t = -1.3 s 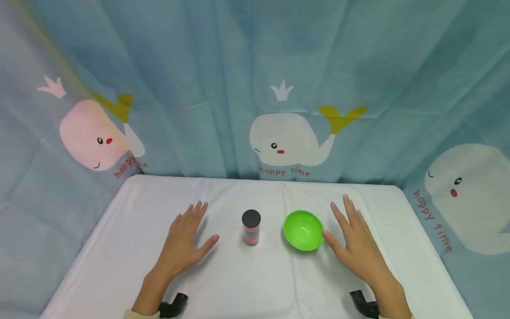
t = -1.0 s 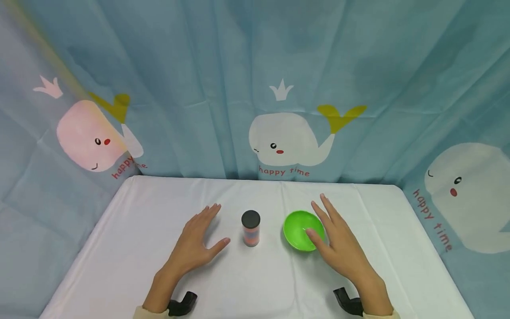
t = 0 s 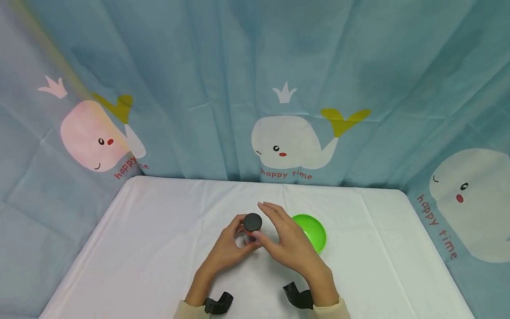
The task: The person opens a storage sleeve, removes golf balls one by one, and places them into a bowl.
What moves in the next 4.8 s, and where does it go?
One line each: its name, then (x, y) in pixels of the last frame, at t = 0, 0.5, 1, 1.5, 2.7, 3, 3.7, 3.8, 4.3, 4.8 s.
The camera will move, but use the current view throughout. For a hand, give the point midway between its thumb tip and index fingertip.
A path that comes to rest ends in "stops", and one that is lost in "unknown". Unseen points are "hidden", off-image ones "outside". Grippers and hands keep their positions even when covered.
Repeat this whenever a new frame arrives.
clear plastic tube: (251, 234) (251, 232) (248, 232) (245, 230) (240, 230) stops
black tube cap: (253, 222) (252, 222) (259, 222) (262, 226) (261, 229) stops
blue golf ball: (250, 237) (252, 238) (247, 234) (242, 230) (237, 230) stops
orange golf ball: hidden hidden (241, 239) (233, 234) (226, 231) stops
left hand: (253, 233) (253, 234) (252, 234) (246, 232) (241, 233) stops
right hand: (251, 222) (255, 220) (254, 221) (251, 227) (251, 234) stops

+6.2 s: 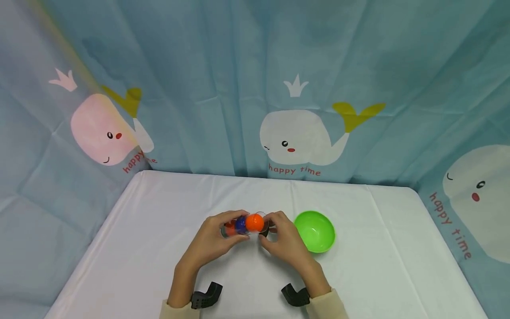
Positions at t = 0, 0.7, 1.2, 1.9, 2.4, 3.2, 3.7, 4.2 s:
right hand: (255, 232) (258, 238) (261, 236) (259, 237) (257, 225) (258, 221) (256, 223) (257, 225)

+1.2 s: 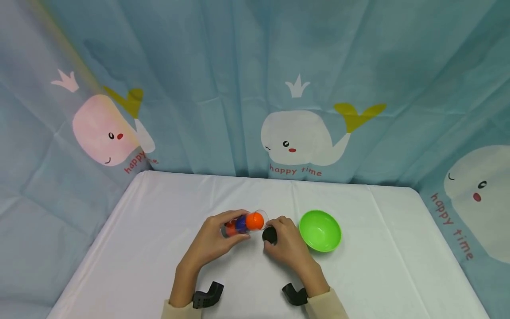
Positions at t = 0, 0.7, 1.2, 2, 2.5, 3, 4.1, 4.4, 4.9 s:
right hand: (262, 236) (260, 237) (259, 226) (260, 221) (258, 223) (258, 225) (260, 227) (260, 226) (258, 221)

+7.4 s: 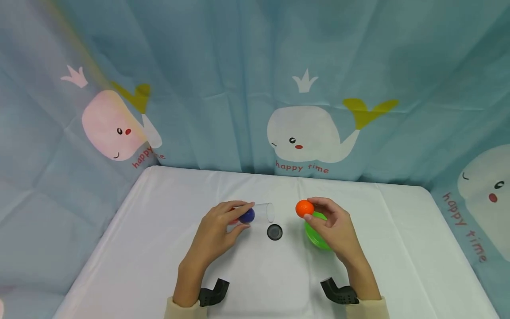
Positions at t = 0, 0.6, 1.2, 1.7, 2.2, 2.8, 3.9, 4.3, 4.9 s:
orange golf ball: (304, 209) (322, 211) (326, 215) (324, 218) (325, 221) (324, 233) stops
orange golf ball: (234, 222) (236, 222) (236, 222) (235, 223) (235, 222) (236, 223) (237, 211) stops
right hand: (303, 211) (318, 215) (322, 216) (320, 220) (318, 223) (322, 219) (302, 221) (286, 222) (276, 222)

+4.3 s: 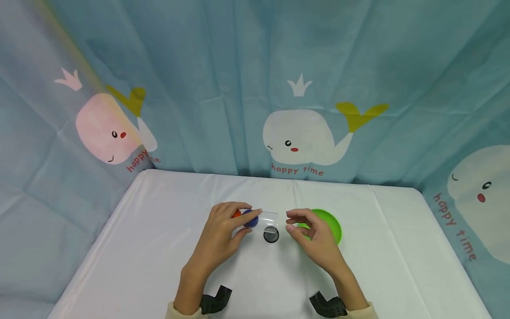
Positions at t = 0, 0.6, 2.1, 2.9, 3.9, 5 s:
blue golf ball: (250, 218) (251, 218) (277, 222) (285, 220) (307, 213) (318, 213)
orange golf ball: (237, 214) (237, 214) (258, 218) (234, 212) (233, 213) hidden
right hand: (282, 224) (272, 224) (274, 222) (282, 220) (306, 214) (315, 215)

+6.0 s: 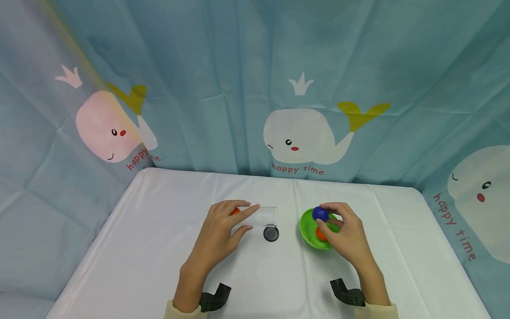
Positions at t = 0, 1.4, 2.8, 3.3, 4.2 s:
blue golf ball: (320, 215) (322, 233) stops
right hand: (315, 217) (316, 211) (285, 220) (279, 222) (276, 222)

